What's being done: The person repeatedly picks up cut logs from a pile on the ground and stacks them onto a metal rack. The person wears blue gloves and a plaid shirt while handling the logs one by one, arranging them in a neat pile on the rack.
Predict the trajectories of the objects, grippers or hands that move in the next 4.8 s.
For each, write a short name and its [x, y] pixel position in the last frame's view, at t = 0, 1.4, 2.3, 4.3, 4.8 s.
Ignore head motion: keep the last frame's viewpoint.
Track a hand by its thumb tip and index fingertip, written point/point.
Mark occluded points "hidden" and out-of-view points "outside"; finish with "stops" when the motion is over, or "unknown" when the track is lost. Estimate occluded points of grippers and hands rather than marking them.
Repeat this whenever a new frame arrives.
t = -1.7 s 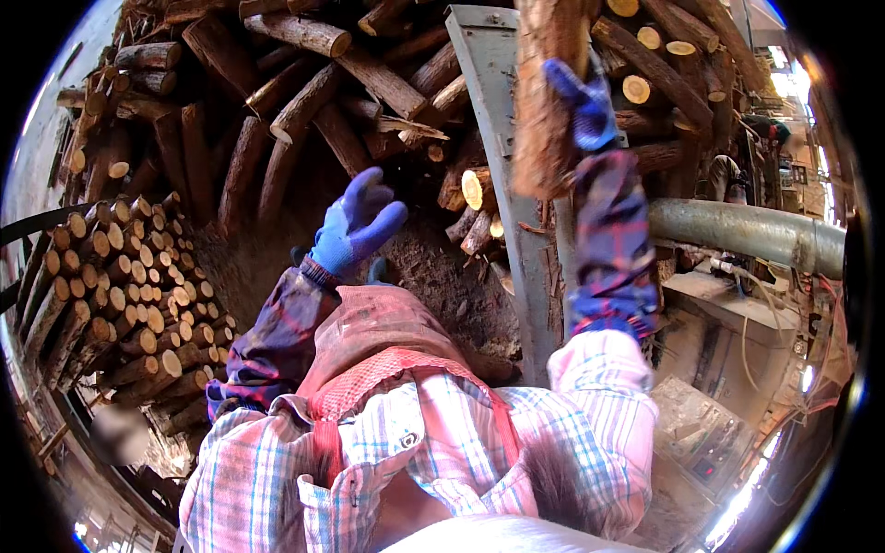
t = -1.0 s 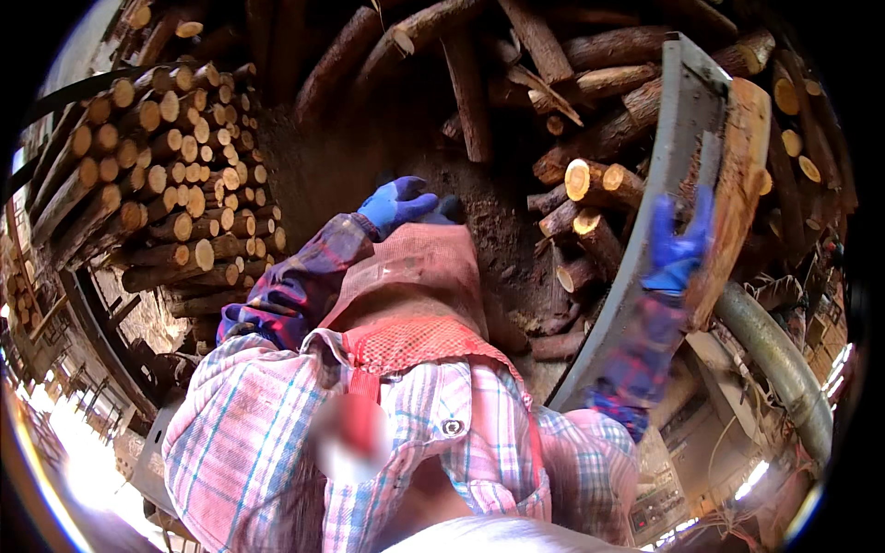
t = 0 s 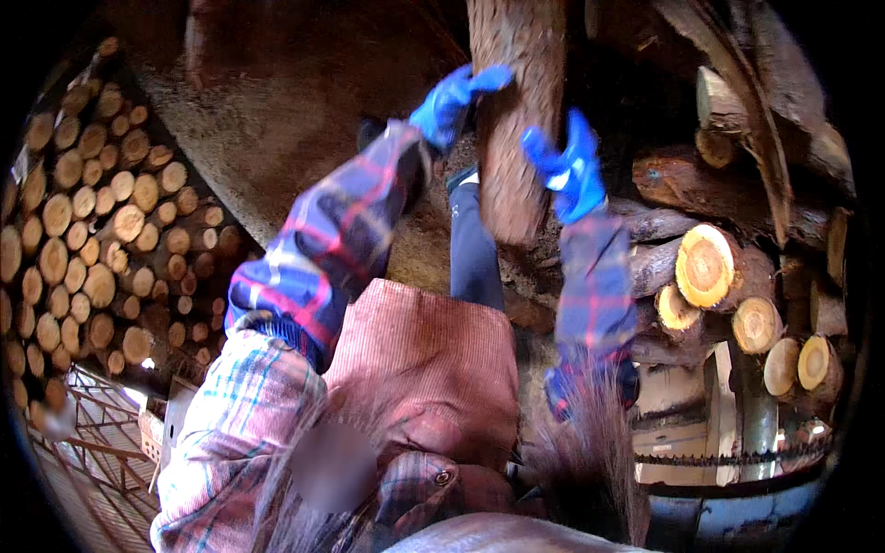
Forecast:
thick brown log: [519, 111] hidden hidden [626, 536] [626, 536]
partly peeled yellowish log: [767, 122] [767, 122] [767, 122] [615, 330] outside
right hand: [532, 129]/[560, 109] outside unknown

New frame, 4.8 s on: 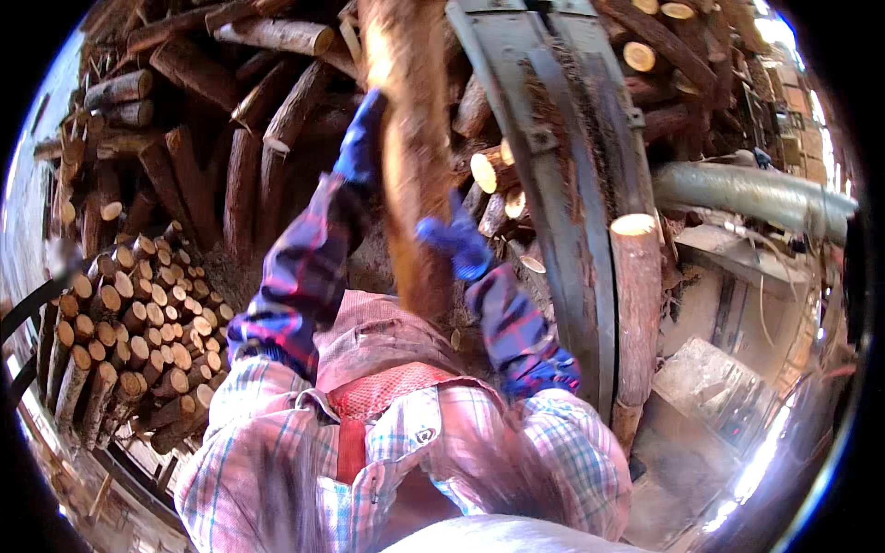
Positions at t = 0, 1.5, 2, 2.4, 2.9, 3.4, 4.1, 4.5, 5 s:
partly peeled yellowish log: [412, 152] [603, 184] [603, 184] [603, 184] hidden hidden hidden hidden hidden
reddish-brown log with yellow end: hidden [531, 145] [456, 226] [379, 259] [663, 103] [616, 123] [617, 143] stops
straight log with stringy bark: [348, 73] [348, 73] [348, 73] [348, 73] [348, 73] [348, 73] [348, 73] [343, 68] [299, 139]
left hand: [378, 91]/[411, 87] [317, 295]/[322, 298] [383, 222]/[395, 231] [363, 229]/[382, 235] [536, 114]/[528, 66] [261, 291]/[265, 302] [311, 291]/[313, 295] [357, 285]/[357, 286] [307, 208]/[311, 207]
right hand: [426, 231]/[425, 189] [548, 141]/[533, 141] [459, 266]/[445, 265] [406, 330]/[408, 289] [633, 123]/[686, 79] [617, 171]/[655, 135] [381, 120]/[403, 85] [372, 87]/[389, 54] [324, 130]/[345, 125]

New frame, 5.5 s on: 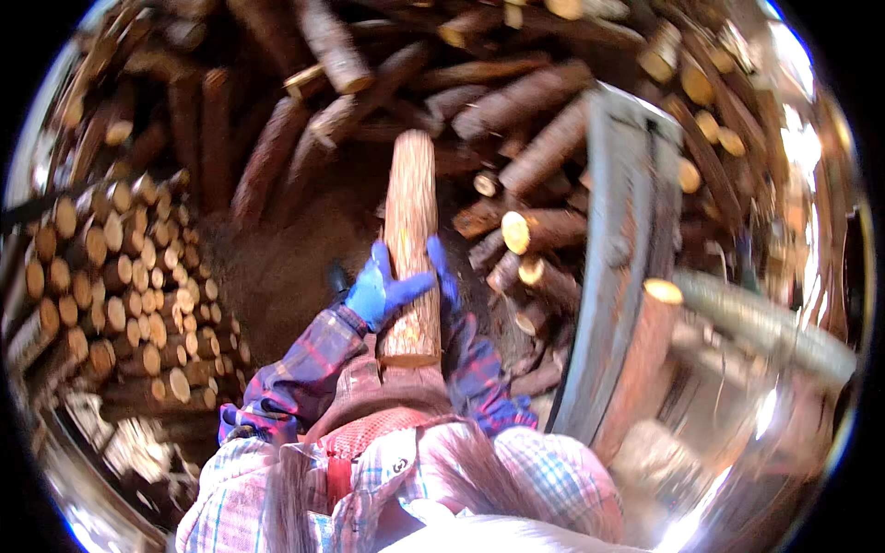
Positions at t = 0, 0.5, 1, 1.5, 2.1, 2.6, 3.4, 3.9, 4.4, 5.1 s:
straight log with stringy bark: [412, 249] [698, 230] [667, 206] [639, 347] [639, 347] [639, 347] [639, 347] [639, 347] hidden hidden
long rough log with torn bark: [366, 94] [366, 94] [366, 94] [366, 94] [369, 98] [400, 106] [716, 228] [688, 222] [546, 18] [546, 18]
thick pale-barked log: [332, 44] [332, 44] [332, 44] [332, 44] [332, 44] [332, 44] [332, 44] [332, 44] [332, 44] [306, 42]
left hand: [430, 281]/[404, 244] [600, 300]/[610, 238] [338, 258]/[326, 257] [344, 137]/[324, 117] [366, 136]/[355, 131] [397, 177]/[367, 167] [580, 298]/[571, 221] [332, 270]/[294, 260] [325, 132]/[313, 143] [312, 76]/[321, 85]
right hand: [436, 251]/[412, 247] [703, 226]/[722, 197] [636, 251]/[684, 234] [401, 231]/[416, 217] [401, 116]/[392, 124] [409, 152]/[396, 157] [722, 192]/[724, 158] [664, 199]/[703, 184] [362, 92]/[380, 76] [334, 94]/[342, 101]

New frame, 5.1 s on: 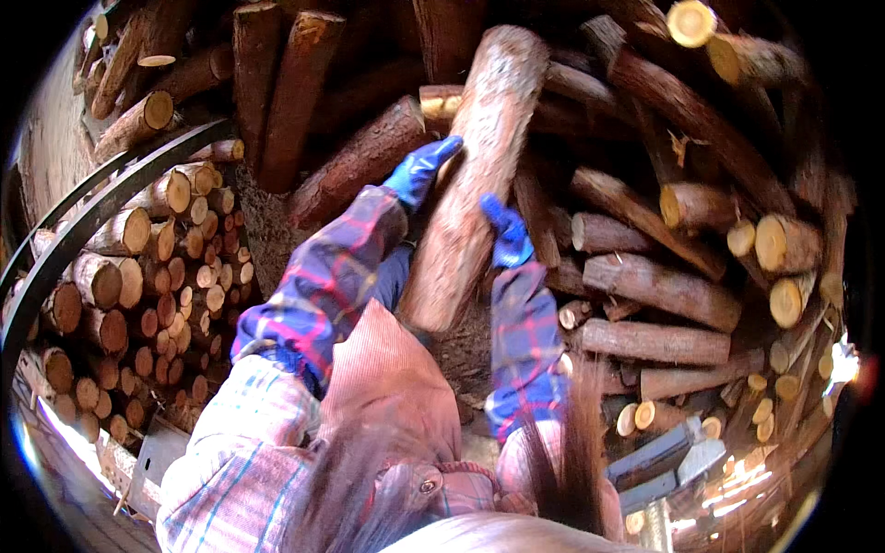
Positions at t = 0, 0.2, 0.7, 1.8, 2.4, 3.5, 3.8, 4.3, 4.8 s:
thick pale-barked log: [473, 180] [469, 304] [568, 521] [631, 511] [542, 531] stops
reddish log with yellow scrape: [403, 184] [403, 184] [403, 184] [403, 184] [403, 184] [311, 319] [348, 428] outside outside
left hand: [456, 144]/[464, 147] [452, 248]/[483, 252] [584, 516]/[613, 491] [310, 381]/[316, 372] [313, 336]/[320, 331] [312, 304]/[343, 310] [342, 429]/[362, 414] [432, 520]/[448, 491] [370, 453]/[375, 445]
right hand: [474, 197]/[480, 188] [469, 333]/[487, 292] [558, 505]/[581, 481] [630, 498]/[653, 497] [459, 251]/[487, 244] [353, 328]/[354, 315] [389, 399]/[382, 373] outside/[614, 526] [630, 484]/[665, 488]

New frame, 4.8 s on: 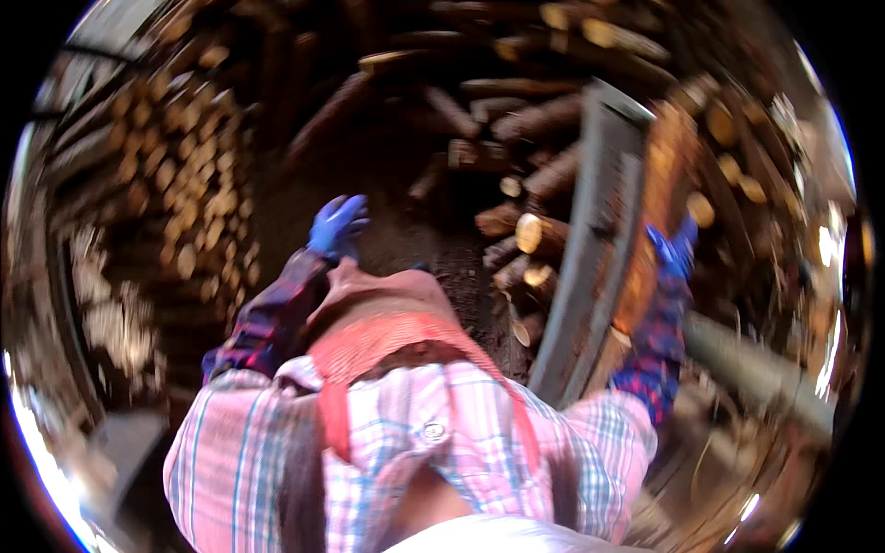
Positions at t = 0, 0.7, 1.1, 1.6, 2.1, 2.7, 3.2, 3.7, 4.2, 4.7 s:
reddish log with yellow scrape: [657, 214] [458, 48] stops
dark red log with scaly bark: [329, 115] [329, 115] [337, 125] [312, 154] outside hidden hidden hidden hidden hidden
orange-brown log with fibrous bark: [297, 81] [297, 81] [297, 81] [297, 81] [297, 81] [297, 81] [297, 81] [317, 81] [286, 145] [368, 133]
left hand: [356, 197]/[361, 202] [283, 177]/[286, 185] [284, 169]/[291, 173] [243, 214]/[256, 220] [531, 8]/[540, 9] [315, 124]/[319, 134] [284, 29]/[282, 35] [298, 87]/[320, 94] [266, 144]/[281, 145] [349, 117]/[366, 116]
right hand: [653, 233]/[685, 212] [406, 105]/[404, 114] [388, 90]/[387, 96] [369, 115]/[371, 115] [696, 61]/[708, 61] [411, 106]/[411, 104] [350, 33]/[355, 49] [341, 61]/[341, 61] [316, 119]/[313, 120] [358, 198]/[412, 157]

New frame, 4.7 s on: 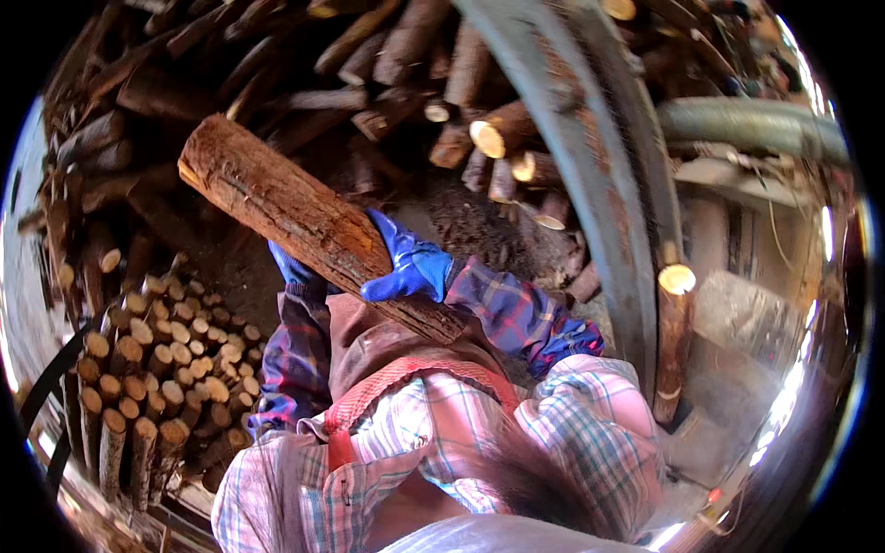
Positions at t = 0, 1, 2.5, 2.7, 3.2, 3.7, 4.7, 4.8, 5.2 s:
orange-brown log with fibrous bark: [318, 228] [591, 216] [591, 216] [591, 216] [591, 216] hidden hidden hidden hidden
brown log with flaky bark: hidden hidden [201, 245] [232, 227] [644, 92] [626, 126] hidden hidden hidden
dark log with yellow stripped streak: [260, 102] [260, 102] [260, 102] [260, 102] [260, 102] [260, 102] [260, 102] [227, 99] [283, 92]
left hand: [279, 216]/[291, 199] [262, 270]/[280, 265] [173, 238]/[187, 232] [204, 221]/[217, 214] [402, 88]/[380, 60] [264, 278]/[267, 272] [201, 152]/[181, 148] [204, 146]/[189, 143] [236, 126]/[232, 139]
right hand: [369, 291]/[373, 205] [411, 153]/[400, 125] [228, 247]/[232, 258] [258, 242]/[259, 246] [675, 127]/[675, 50] [648, 175]/[683, 142] [245, 207]/[237, 193] [213, 176]/[216, 173] [252, 88]/[255, 96]

